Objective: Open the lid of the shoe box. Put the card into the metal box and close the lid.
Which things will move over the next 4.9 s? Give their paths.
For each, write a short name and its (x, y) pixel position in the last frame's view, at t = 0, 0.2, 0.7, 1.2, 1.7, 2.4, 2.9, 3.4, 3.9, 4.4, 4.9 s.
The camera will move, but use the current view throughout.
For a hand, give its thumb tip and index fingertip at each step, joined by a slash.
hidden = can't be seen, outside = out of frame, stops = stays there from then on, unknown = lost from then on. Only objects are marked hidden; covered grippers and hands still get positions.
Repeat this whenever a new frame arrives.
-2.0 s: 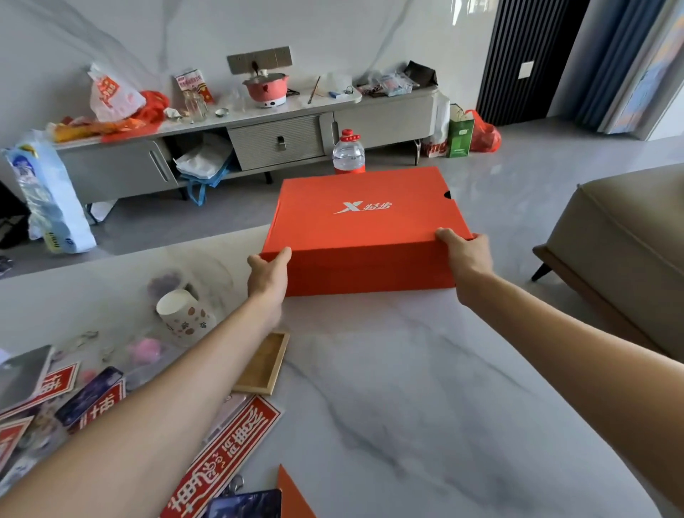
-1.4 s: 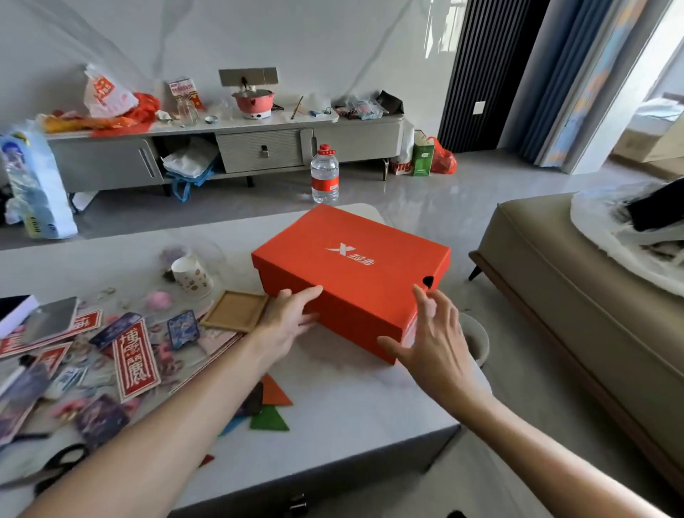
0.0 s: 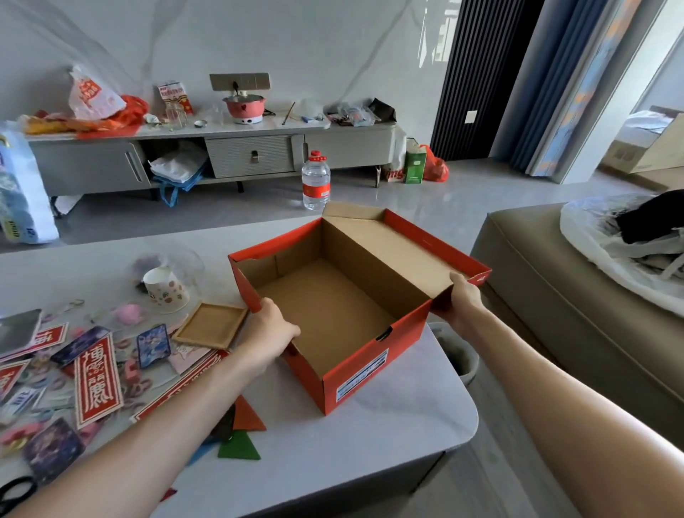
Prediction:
orange shoe box: (347, 299) (346, 297) (344, 291) (354, 279) stops
left hand: (292, 330)/(270, 307) (289, 328)/(266, 303) (273, 319)/(258, 297) (34, 401)/(50, 403) outside outside outside outside outside outside outside
right hand: (448, 275)/(439, 284) (438, 264)/(428, 283) (407, 294)/(436, 282) (190, 427)/(189, 424) (61, 378)/(62, 379) outside outside outside outside outside outside

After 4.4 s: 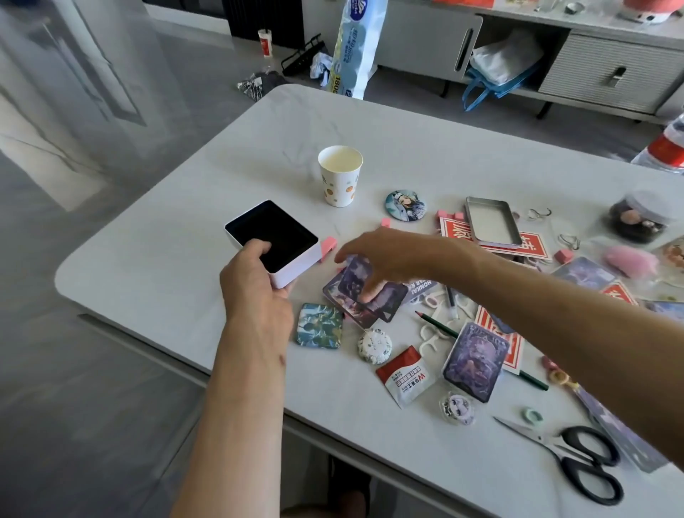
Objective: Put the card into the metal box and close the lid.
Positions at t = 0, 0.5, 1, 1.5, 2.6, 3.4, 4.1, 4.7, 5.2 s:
white metal box: (274, 241) (292, 242) (400, 249) (437, 253) (413, 244) (412, 244) (460, 260) (456, 262) (405, 240)
small purple and white card: (358, 278) (363, 271) (462, 214) (470, 222) (422, 242) (423, 241) (469, 257) hidden hidden
reddish dark picture card: (351, 301) (358, 299) (429, 234) (448, 255) hidden hidden hidden hidden hidden
small blue-purple card: (507, 304) (507, 304) (507, 304) (507, 304) (495, 301) (482, 344) (559, 216) (481, 237) (413, 234)
dark purple picture card: (476, 361) (476, 361) (476, 361) (476, 361) (476, 361) (469, 372) (526, 254) (473, 263) hidden
left hand: (276, 247)/(275, 237) (291, 243)/(292, 233) (395, 227)/(402, 229) (442, 227)/(440, 231) (417, 226)/(412, 236) (420, 224)/(419, 233) (465, 235)/(472, 244) (464, 239)/(466, 239) (410, 223)/(414, 233)
right hand: (363, 303)/(335, 263) (360, 288)/(364, 259) (445, 203)/(450, 202) (456, 212)/(463, 203) (489, 294)/(514, 266) (477, 373)/(500, 322) (546, 222)/(539, 217) (473, 240)/(503, 189) (451, 397)/(447, 354)

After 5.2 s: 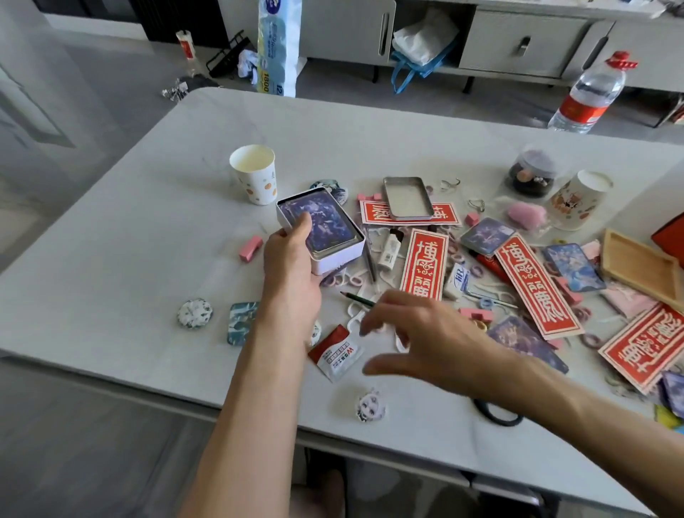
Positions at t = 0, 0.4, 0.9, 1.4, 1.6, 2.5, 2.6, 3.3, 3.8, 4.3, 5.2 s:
white metal box: (322, 229) (353, 236) (397, 237) (411, 238) (429, 242) (481, 264) (488, 266) (549, 296) (555, 302) (546, 295) (527, 277)
small blue-purple card: (322, 222) (356, 229) (402, 228) (418, 228) (437, 232) (499, 256) (506, 260) hidden hidden hidden hidden
large purple picture card: (527, 345) (527, 345) (527, 345) (527, 345) (527, 345) (562, 347) (615, 303) (582, 297) (579, 307) (566, 305) hidden
small violet picture card: (487, 237) (487, 237) (487, 237) (482, 231) (502, 211) (551, 335) (610, 294) (567, 287) (562, 296) (545, 287) (530, 271)
round cartoon badge: (371, 406) (379, 360) stops
left hand: (314, 212)/(322, 221) (345, 219)/(348, 224) (394, 219)/(403, 226) (408, 220)/(409, 227) (426, 225)/(426, 232) (481, 244)/(481, 242) (490, 248)/(487, 249) (556, 276)/(542, 273) (565, 284)/(546, 280) (550, 277)/(538, 273) (530, 259)/(523, 259)
right hand: (359, 364)/(358, 327) (376, 347)/(379, 325) (415, 241)/(413, 214) (472, 245)/(488, 228) (508, 209)/(518, 187) (546, 312)/(552, 315) (600, 272)/(595, 276) (563, 262)/(587, 252) (565, 264)/(571, 263) (564, 271)/(574, 258) (561, 265)/(594, 252)

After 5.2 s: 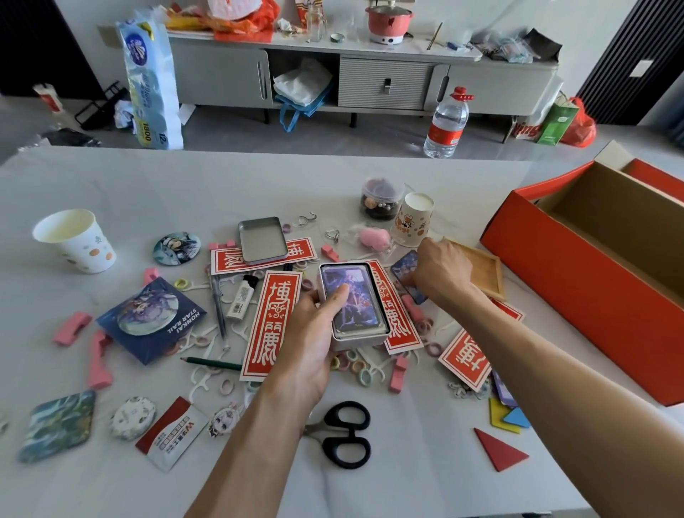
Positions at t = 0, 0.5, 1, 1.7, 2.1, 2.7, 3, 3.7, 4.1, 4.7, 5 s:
white metal box: (354, 302) (386, 318) (422, 332) (416, 327) (386, 324) (365, 315) (365, 318) (353, 318) (345, 315) (199, 292) (191, 292)
light blue picture card: (410, 273) (390, 315) (421, 328) (417, 323) hidden hidden hidden hidden hidden hidden hidden
black and purple picture card: (534, 386) (534, 386) (521, 383) (516, 322) (404, 320) (372, 314) (371, 316) (356, 317) (346, 315) (178, 289) (164, 288)
left hand: (350, 286)/(351, 285) (384, 297)/(381, 297) (419, 314)/(419, 313) (414, 310)/(407, 305) (375, 301)/(380, 297) (358, 292)/(363, 290) (357, 290)/(364, 290) (344, 291)/(355, 291) (338, 296)/(341, 294) (185, 278)/(197, 275) (177, 278)/(187, 276)
right hand: (406, 279)/(429, 262) (398, 291)/(406, 279) (504, 395)/(516, 355) (493, 307)/(498, 286) (397, 305)/(405, 277) (363, 317)/(371, 276) (371, 352)/(365, 281) (350, 347)/(350, 277) (343, 346)/(339, 276) (290, 242)/(289, 246) (294, 232)/(292, 238)

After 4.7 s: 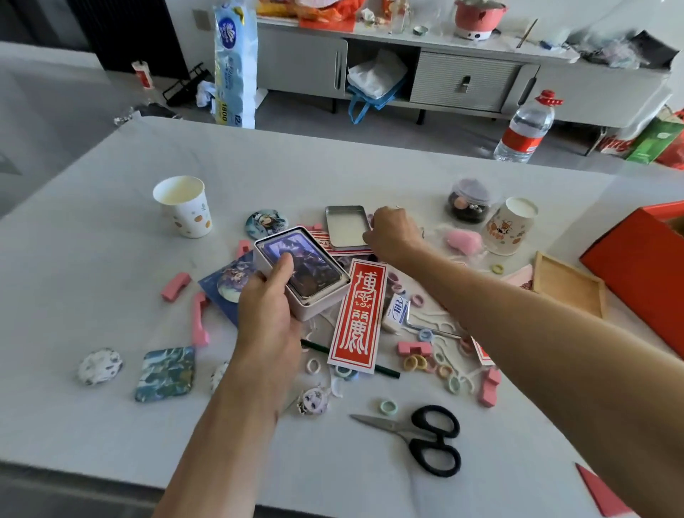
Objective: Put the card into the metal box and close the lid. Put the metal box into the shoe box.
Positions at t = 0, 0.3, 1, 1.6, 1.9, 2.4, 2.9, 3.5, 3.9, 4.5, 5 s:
white metal box: (302, 271) (297, 270) (384, 295) (416, 300) (439, 311) (455, 321) (441, 314) (439, 327) (459, 354) outside (683, 285)
metal box lid: (348, 226) (347, 225) (499, 295) (532, 294) (498, 300) (475, 305) (447, 302) (443, 318) (465, 345) outside outside
black and purple picture card: (302, 265) (295, 263) (391, 291) (429, 295) (451, 306) hidden hidden hidden hidden hidden hidden
left hand: (294, 255)/(300, 254) (286, 254)/(293, 253) (382, 282)/(393, 276) (422, 285)/(429, 279) (446, 289)/(456, 288) (442, 287)/(476, 295) (439, 292)/(458, 290) (426, 276)/(436, 301) (454, 303)/(460, 326) outside outside/(654, 212)
right hand: (377, 234)/(376, 237) (383, 224)/(381, 230) (508, 326)/(487, 295) (571, 273)/(508, 264) (480, 304)/(502, 264) (453, 314)/(489, 281) (455, 304)/(472, 279) (476, 314)/(459, 326) (507, 340)/(481, 348) outside outside

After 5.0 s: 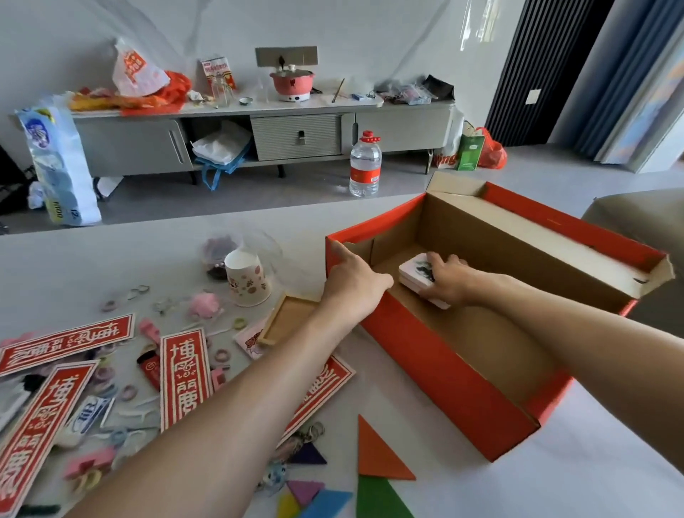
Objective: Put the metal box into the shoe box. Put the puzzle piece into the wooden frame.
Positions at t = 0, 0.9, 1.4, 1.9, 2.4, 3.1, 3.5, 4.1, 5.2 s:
white metal box: (427, 282) (423, 261) stops
metal box lid: (427, 273) (423, 253) stops
square wooden frame: (287, 320) (287, 320) (287, 320) (290, 326) (182, 398) (229, 418) (234, 428) (232, 429) (218, 418)
orange triangle puzzle piece: (378, 454) (378, 454) (378, 454) (378, 454) (378, 454) (363, 436) (382, 488) (380, 471) (247, 455)
green triangle puzzle piece: (379, 500) (379, 500) (379, 500) (379, 500) (379, 500) (379, 500) (379, 500) (362, 462) (220, 421)
left hand: (384, 276)/(329, 237) (386, 269)/(340, 241) (148, 422)/(163, 413) (129, 436)/(145, 433) (172, 424)/(191, 406) (212, 421)/(225, 408) (208, 423)/(242, 421) (208, 425)/(230, 407) (189, 421)/(216, 402)
right hand: (416, 291)/(429, 255) (411, 244)/(419, 233) (284, 359)/(278, 330) (291, 353)/(291, 344) (175, 485)/(170, 460) (341, 448)/(368, 427) (351, 492)/(383, 457) (361, 494)/(382, 439) (206, 437)/(229, 360)

